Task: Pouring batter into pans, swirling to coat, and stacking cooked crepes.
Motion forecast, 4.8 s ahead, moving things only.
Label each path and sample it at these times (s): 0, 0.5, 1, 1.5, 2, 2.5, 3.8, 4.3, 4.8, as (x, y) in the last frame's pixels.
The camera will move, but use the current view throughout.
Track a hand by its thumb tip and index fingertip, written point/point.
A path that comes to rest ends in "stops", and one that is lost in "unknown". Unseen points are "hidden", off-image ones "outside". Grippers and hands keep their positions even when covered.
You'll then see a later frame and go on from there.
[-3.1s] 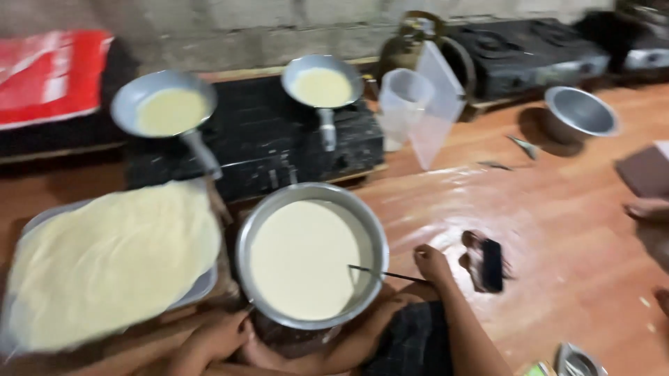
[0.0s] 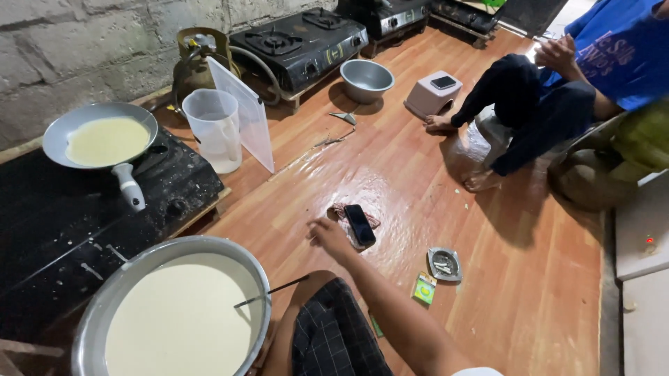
thin cooked crepe: (108, 141) (108, 141) (108, 141) (108, 141) (108, 141) (108, 141) (108, 141) (108, 141) (94, 140)
right hand: (314, 227)/(308, 222) (334, 207)/(324, 204) (294, 239)/(288, 230) (18, 345)/(15, 337) outside outside outside outside (99, 193)/(117, 180)

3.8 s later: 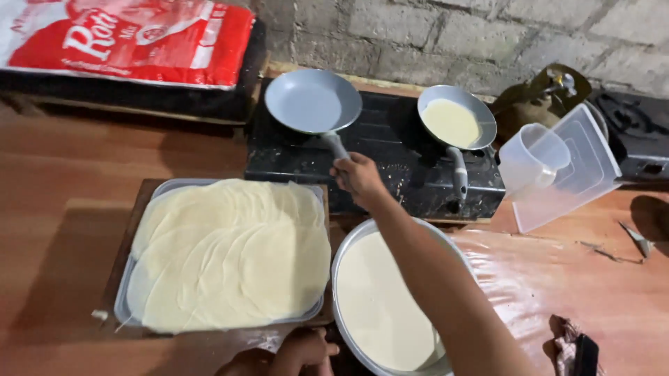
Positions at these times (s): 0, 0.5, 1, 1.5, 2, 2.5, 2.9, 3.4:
frying pan with gray handle: (314, 103) (297, 104) stops
frying pan with gray and white handle: (457, 119) (457, 119) (453, 125) (423, 139) (288, 183) (399, 142) (484, 135) (462, 131)
thin cooked crepe: (452, 122) (452, 122) (447, 128) (417, 139) (348, 193) (274, 250) stops
left hand: (325, 349)/(323, 337) (334, 357)/(333, 347) (321, 357)/(314, 365) (315, 344)/(312, 349) (320, 358)/(303, 357) (318, 358)/(319, 335) (320, 366)/(308, 365) (318, 359)/(310, 365)
right hand: (342, 164)/(336, 158) (357, 188)/(358, 171) (452, 179)/(461, 176) (466, 258)/(459, 245) (392, 339)/(388, 294) (447, 298)/(455, 259) (501, 199)/(496, 194) (472, 192)/(466, 184)

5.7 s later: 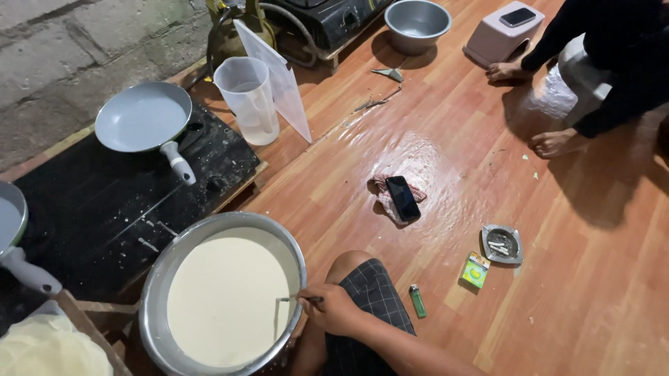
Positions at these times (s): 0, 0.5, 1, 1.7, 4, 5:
frying pan with gray handle: (8, 221) (38, 286) (3, 282) outside (137, 293) (139, 305)
long black-handled ladle: (296, 299) (293, 287) (296, 275) (261, 303) (298, 297) (274, 298)
right hand: (303, 305)/(299, 300) (301, 296)/(297, 293) (303, 282)/(300, 284) (305, 319)/(287, 310) (332, 311)/(321, 300) (317, 280)/(312, 278)

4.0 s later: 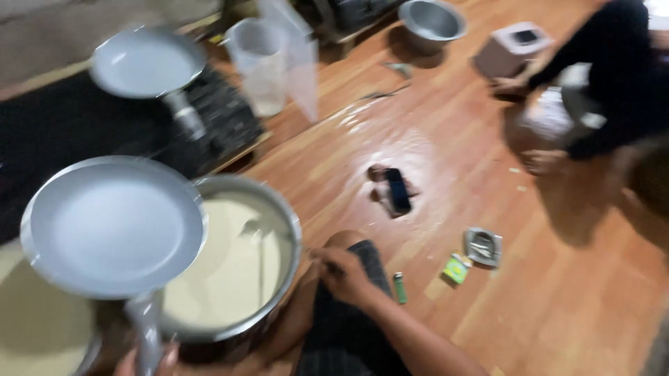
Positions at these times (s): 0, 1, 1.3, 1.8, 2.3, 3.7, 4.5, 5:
frying pan with gray handle: (115, 230) (95, 249) (184, 264) (223, 213) (186, 241) (207, 215) (155, 213) outside
long black-handled ladle: (293, 245) (282, 236) (251, 245) (280, 235) (267, 248) (293, 208) (305, 191) (293, 219)
left hand: (169, 367)/(168, 354) (150, 375)/(141, 369) outside/(188, 373) (203, 339)/(196, 315) (165, 341)/(172, 337) outside/(184, 356) outside/(133, 356) outside
right hand: (322, 267)/(314, 255) (316, 231)/(310, 229) (288, 241)/(282, 235) (320, 268)/(308, 258) (307, 275)/(293, 268) (374, 267)/(364, 265) (384, 233)/(366, 233) unknown

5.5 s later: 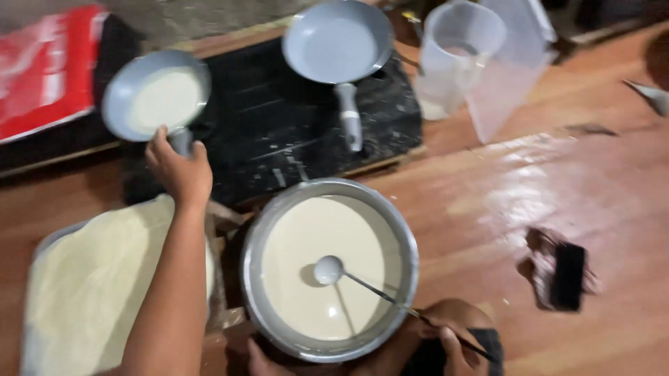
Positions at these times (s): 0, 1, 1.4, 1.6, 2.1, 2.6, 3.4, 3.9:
frying pan with gray handle: (157, 97) (136, 102) stops
frying pan with gray and white handle: (338, 43) (212, 190) (234, 246) (267, 284) (317, 296) (272, 310) (320, 258) (315, 41)
long black-handled ladle: (397, 304) (421, 312) (406, 335) (390, 348) outside outside outside (393, 357)
left hand: (206, 146)/(178, 132) (223, 363)/(216, 340) outside/(211, 369) outside outside outside outside/(235, 357) (316, 126)/(315, 123)
right hand: (445, 336)/(433, 327) (457, 330)/(449, 323) (454, 360)/(446, 346) (446, 375)/(436, 360) outside outside outside outside

